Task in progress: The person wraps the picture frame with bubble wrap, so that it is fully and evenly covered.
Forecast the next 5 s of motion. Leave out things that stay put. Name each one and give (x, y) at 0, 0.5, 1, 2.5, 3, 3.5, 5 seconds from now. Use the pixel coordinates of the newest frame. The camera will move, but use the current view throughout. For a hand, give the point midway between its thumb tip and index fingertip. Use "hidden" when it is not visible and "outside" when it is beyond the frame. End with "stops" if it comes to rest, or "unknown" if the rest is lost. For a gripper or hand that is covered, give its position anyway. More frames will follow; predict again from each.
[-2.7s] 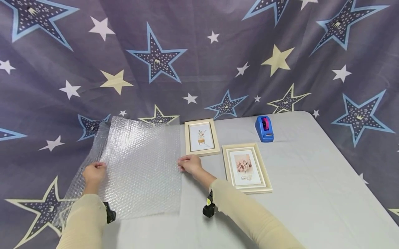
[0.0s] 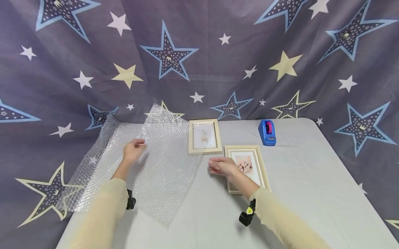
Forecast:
cream picture frame with flower print: (246, 168) (246, 168) (246, 168) (246, 167) (247, 162) (245, 158) (215, 155)
left hand: (142, 143) (177, 144) (209, 154) (222, 162) (223, 159) (220, 154) (190, 152)
right hand: (206, 162) (234, 156) (255, 155) (260, 162) (258, 157) (259, 155) (229, 150)

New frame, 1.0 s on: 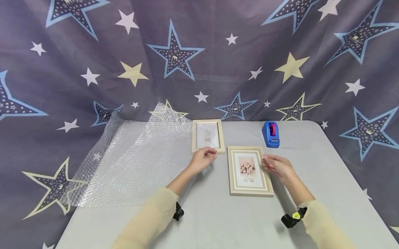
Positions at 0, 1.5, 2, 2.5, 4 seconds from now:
cream picture frame with flower print: (249, 170) (249, 168) (251, 163) (249, 159) (218, 155)
left hand: (212, 154) (225, 163) (226, 159) (223, 154) (193, 152)
right hand: (259, 157) (263, 163) (262, 159) (263, 156) (232, 151)

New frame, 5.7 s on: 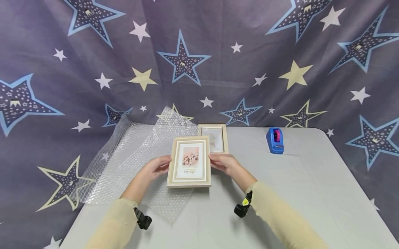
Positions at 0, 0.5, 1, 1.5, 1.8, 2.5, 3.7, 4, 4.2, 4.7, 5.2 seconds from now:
clear bubble wrap sheet: (166, 154) (166, 154) (166, 154) (166, 154) (166, 154) (166, 154) (158, 161) (159, 163) (159, 163) (166, 157) (166, 156)
cream picture frame with flower print: (190, 161) (179, 159) (174, 160) stops
left hand: (169, 158) (160, 156) (154, 158) (156, 160) (155, 160) (153, 160) (153, 163) (153, 164) (153, 164) (153, 163) (153, 160)
right hand: (205, 156) (194, 155) (188, 157) (188, 161) (188, 162) (186, 162) (185, 189) (184, 195) (183, 192) (185, 177) (186, 175)

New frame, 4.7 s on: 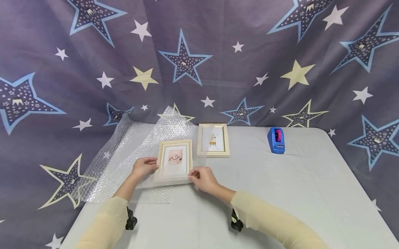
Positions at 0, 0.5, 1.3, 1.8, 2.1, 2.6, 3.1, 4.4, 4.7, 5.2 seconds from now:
left hand: (154, 162) (154, 159) (157, 167) (160, 168) (160, 168) (160, 168) (160, 168) (157, 137) (154, 129) (159, 131)

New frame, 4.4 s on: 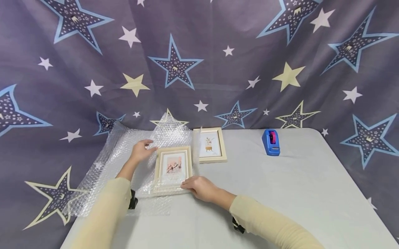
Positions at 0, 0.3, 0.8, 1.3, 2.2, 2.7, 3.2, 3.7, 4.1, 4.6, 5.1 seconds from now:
left hand: (151, 144) (147, 135) (152, 137) (163, 132) (164, 165) (165, 171) (168, 180) stops
right hand: (181, 187) (182, 186) (182, 186) (181, 187) (180, 187) (180, 187) (180, 187) (180, 186) (195, 161) (200, 159) (195, 165)

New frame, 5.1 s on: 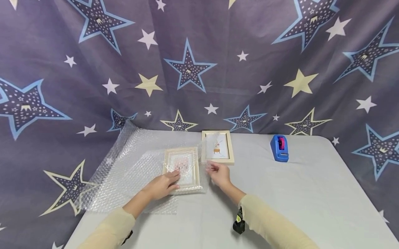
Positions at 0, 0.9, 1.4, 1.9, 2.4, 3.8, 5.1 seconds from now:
right hand: (203, 166) (188, 174) (188, 176) (193, 163) (209, 155) (196, 156) (205, 158)

